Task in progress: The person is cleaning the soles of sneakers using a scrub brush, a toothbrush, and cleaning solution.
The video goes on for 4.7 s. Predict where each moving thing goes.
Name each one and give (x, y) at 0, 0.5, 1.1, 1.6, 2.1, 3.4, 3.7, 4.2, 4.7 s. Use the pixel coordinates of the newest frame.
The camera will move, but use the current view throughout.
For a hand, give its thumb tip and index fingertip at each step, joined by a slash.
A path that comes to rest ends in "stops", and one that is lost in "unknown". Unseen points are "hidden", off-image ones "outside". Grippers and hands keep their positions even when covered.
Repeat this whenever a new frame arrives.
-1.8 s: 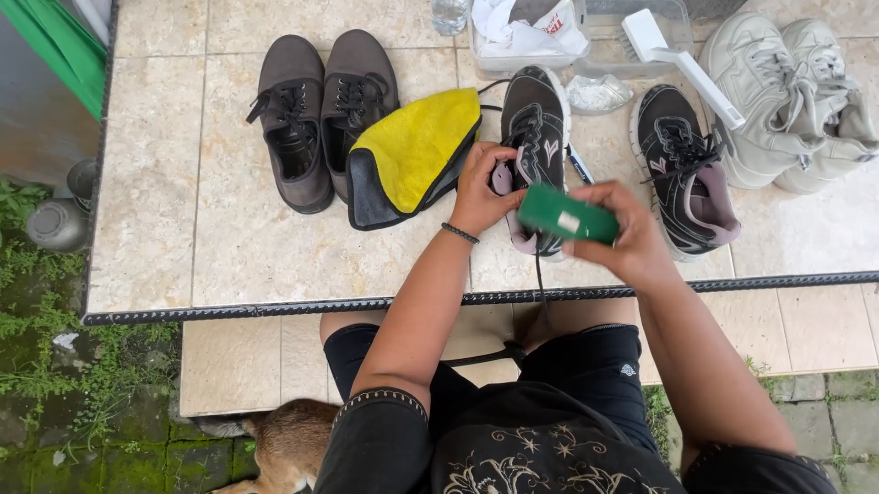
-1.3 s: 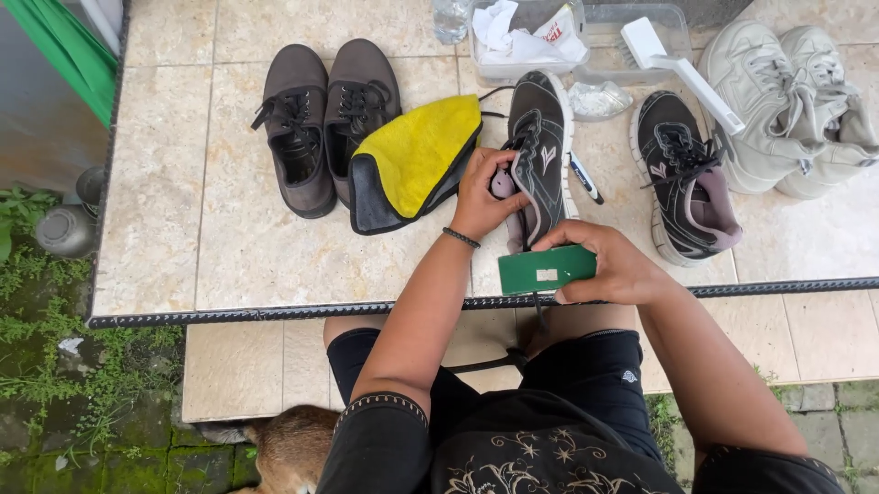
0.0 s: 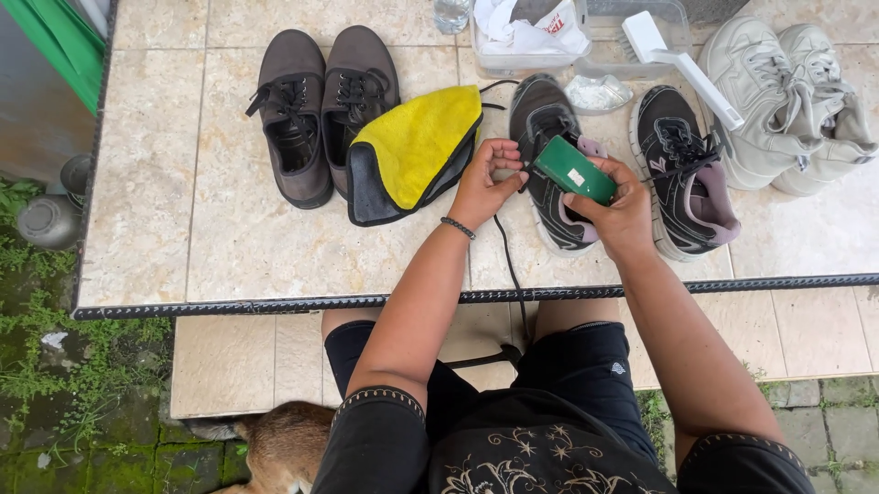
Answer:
black sneaker with pink lining and white sole: (552, 158) (541, 154) (509, 145) (515, 141) (532, 146) (522, 130) (520, 123) (518, 146) (521, 181)
green scrub brush: (574, 172) (595, 165) (550, 173) (570, 141) (628, 164) (648, 200) (637, 196) (654, 126) (570, 111)
left hand: (522, 175)/(513, 147) (499, 158)/(507, 129) (506, 177)/(489, 125) (520, 185)/(492, 125) (507, 182)/(505, 136) (497, 192)/(495, 123) (497, 183)/(487, 120) (481, 168)/(495, 131) (505, 165)/(522, 124)
right hand: (564, 199)/(589, 163) (591, 186)/(588, 159) (564, 192)/(545, 163) (604, 151)/(555, 140) (660, 184)/(607, 156) (690, 213)/(632, 191) (680, 208)/(630, 187) (676, 153)/(670, 130) (569, 141)/(586, 87)

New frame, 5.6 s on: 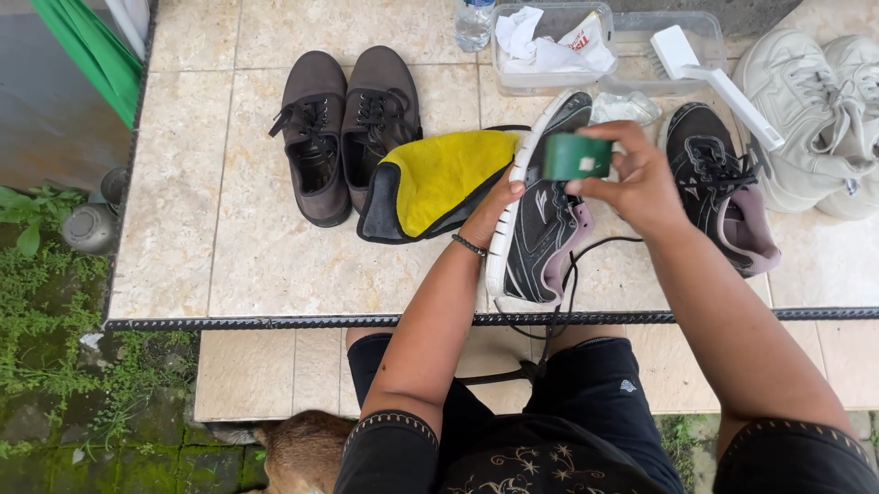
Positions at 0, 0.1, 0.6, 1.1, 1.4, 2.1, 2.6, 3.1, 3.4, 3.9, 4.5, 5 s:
black sneaker with pink lining and white sole: (541, 206) (537, 203) (538, 203) (538, 200) (539, 201) (541, 204) (541, 206) (541, 208) (541, 206) (538, 201) (528, 137) (532, 122)
green scrub brush: (577, 158) (593, 135) (626, 131) (603, 147) (603, 119) (622, 99) (587, 119) (623, 103) (636, 104) (647, 107) (656, 80) (577, 140)
left hand: (484, 219)/(498, 174) (474, 228)/(487, 184) (518, 187)/(523, 145) (525, 188)/(524, 144) (524, 194)/(522, 146) (521, 193)/(527, 151) (524, 193)/(527, 152) (522, 192)/(530, 152) (524, 190)/(534, 151) (524, 160)/(540, 111) (506, 105)/(506, 65) (519, 112)/(515, 79)
right hand: (567, 181)/(591, 127) (576, 164)/(605, 115) (599, 147)/(639, 122) (606, 135)/(619, 126) (601, 96)/(626, 99) (598, 104)/(663, 61) (557, 136)/(615, 69) (593, 116)/(661, 65) (604, 117)/(677, 69) (651, 107)/(670, 101) (681, 73)/(659, 54) (566, 174)/(579, 117)

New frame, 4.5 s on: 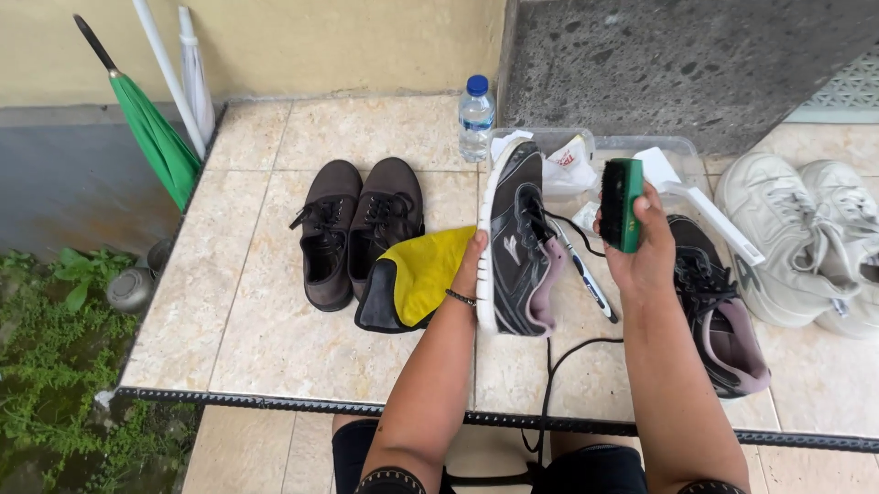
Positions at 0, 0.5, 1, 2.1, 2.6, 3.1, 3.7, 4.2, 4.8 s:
black sneaker with pink lining and white sole: (516, 240) (518, 229) (517, 231) (465, 205) (473, 203) (443, 202) (466, 206) (472, 218) (469, 220)
green scrub brush: (621, 204) (550, 242) (556, 241) (557, 248) (545, 252) (570, 262) (557, 235) (555, 226) (473, 201)
blue and white toothbrush: (582, 273) (582, 273) (582, 273) (582, 273) (582, 273) (582, 273) (582, 273) (582, 273) (564, 260)
left hand: (495, 213)/(498, 178) (504, 221)/(505, 191) (501, 217)/(507, 191) (433, 223)/(465, 204) (431, 216)/(454, 195) (420, 217)/(438, 195) (424, 212)/(456, 192) (423, 218)/(458, 198) (429, 205)/(478, 187)
right hand: (640, 201)/(624, 182) (545, 279)/(556, 229) (558, 284)/(563, 236) (573, 281)/(565, 236) (551, 284)/(544, 239) (581, 291)/(566, 249) (569, 267)/(574, 218) (556, 232)/(564, 206) (551, 254)/(554, 233)

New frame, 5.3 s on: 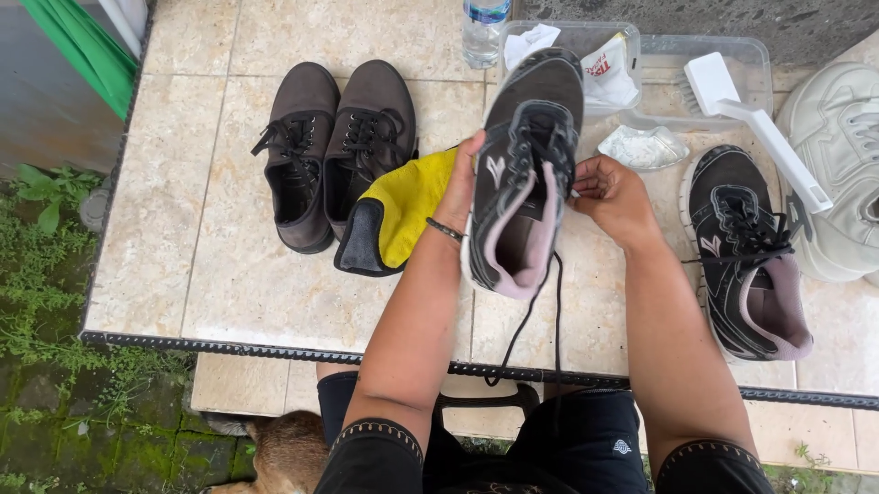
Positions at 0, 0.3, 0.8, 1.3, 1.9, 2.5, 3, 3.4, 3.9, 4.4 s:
black sneaker with pink lining and white sole: (523, 172) (495, 164) (517, 165) (534, 163) (554, 163) (554, 161) (539, 159) stops
blue and white toothbrush: (573, 199) (568, 189) (602, 174) (653, 150) (707, 165) (699, 109) (565, 169) (575, 149) (583, 142) (600, 131)
left hand: (484, 138)/(527, 145) (448, 125)/(487, 135) (466, 141)/(504, 144) (509, 169)/(505, 122) (543, 183)/(528, 116) (550, 187)/(523, 113) (533, 175)/(516, 111) (528, 179)/(515, 112) (541, 184)/(500, 108) (556, 205)/(483, 102)
right hand: (567, 206)/(572, 178) (566, 209)/(570, 178) (565, 207)/(561, 181) (650, 152)/(661, 127) (731, 160)/(751, 150) (681, 166)/(661, 139) (597, 204)/(586, 179) (619, 189)/(611, 161) (619, 192)/(615, 162) (605, 192)/(602, 160)

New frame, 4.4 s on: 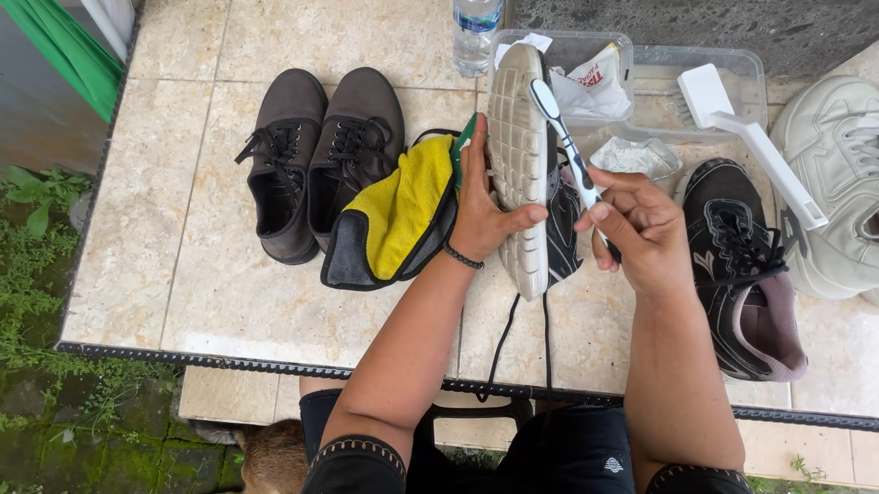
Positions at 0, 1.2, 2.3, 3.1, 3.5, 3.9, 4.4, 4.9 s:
black sneaker with pink lining and white sole: (532, 176) (516, 168) (551, 200) (525, 252) (522, 254) (521, 253) stops
blue and white toothbrush: (574, 162) (558, 168) (619, 129) (656, 170) (660, 165) (649, 162) (622, 172) (627, 167)
left hand: (545, 220)/(471, 112) (544, 218)/(453, 126) (542, 199)/(530, 138) (536, 233)/(554, 193) (534, 242)/(551, 196) (534, 239)/(544, 192) (527, 250)/(543, 189) (527, 250)/(542, 189)
right hand: (596, 207)/(593, 174) (584, 226)/(584, 187) (644, 186)/(650, 155) (676, 158)/(688, 137) (682, 141)/(689, 140) (679, 146)/(683, 133) (656, 152)/(661, 146) (662, 153)/(662, 148)

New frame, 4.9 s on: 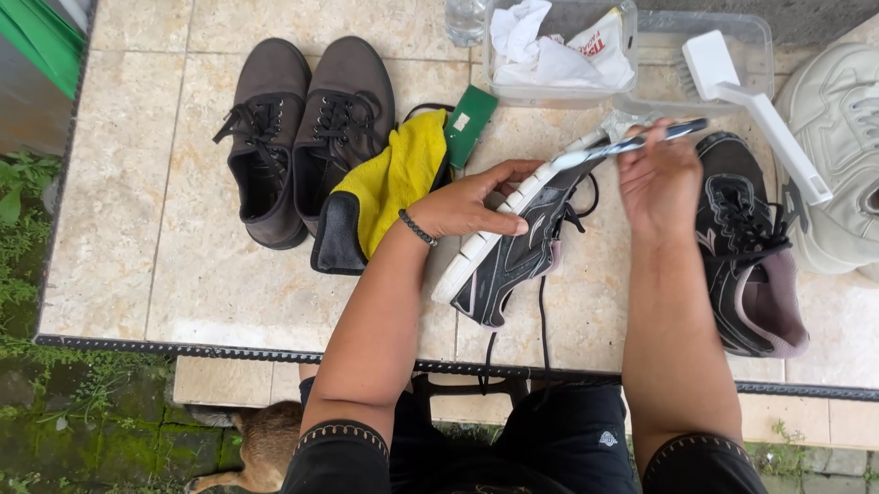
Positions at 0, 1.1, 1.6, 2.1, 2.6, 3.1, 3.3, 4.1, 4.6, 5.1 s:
blue and white toothbrush: (629, 144) (660, 132) (635, 134) (648, 131) (611, 142) (650, 130) (620, 148) (628, 151) (677, 141) (630, 158)
left hand: (527, 232)/(541, 168) (517, 225)/(532, 164) (514, 222)/(528, 163) (518, 226)/(532, 163) (520, 227)/(533, 163) (523, 231)/(535, 168) (527, 234)/(542, 171) (532, 214)/(538, 176) (524, 220)/(543, 174) (520, 239)/(545, 178)
right hand: (666, 129)/(667, 124) (688, 125)/(684, 129) (668, 124)/(661, 129) (685, 125)/(679, 126) (641, 127)/(641, 124) (687, 120)/(685, 115) (648, 128)/(646, 117) (646, 130)/(658, 101) (696, 127)/(715, 97) (640, 145)/(656, 108)

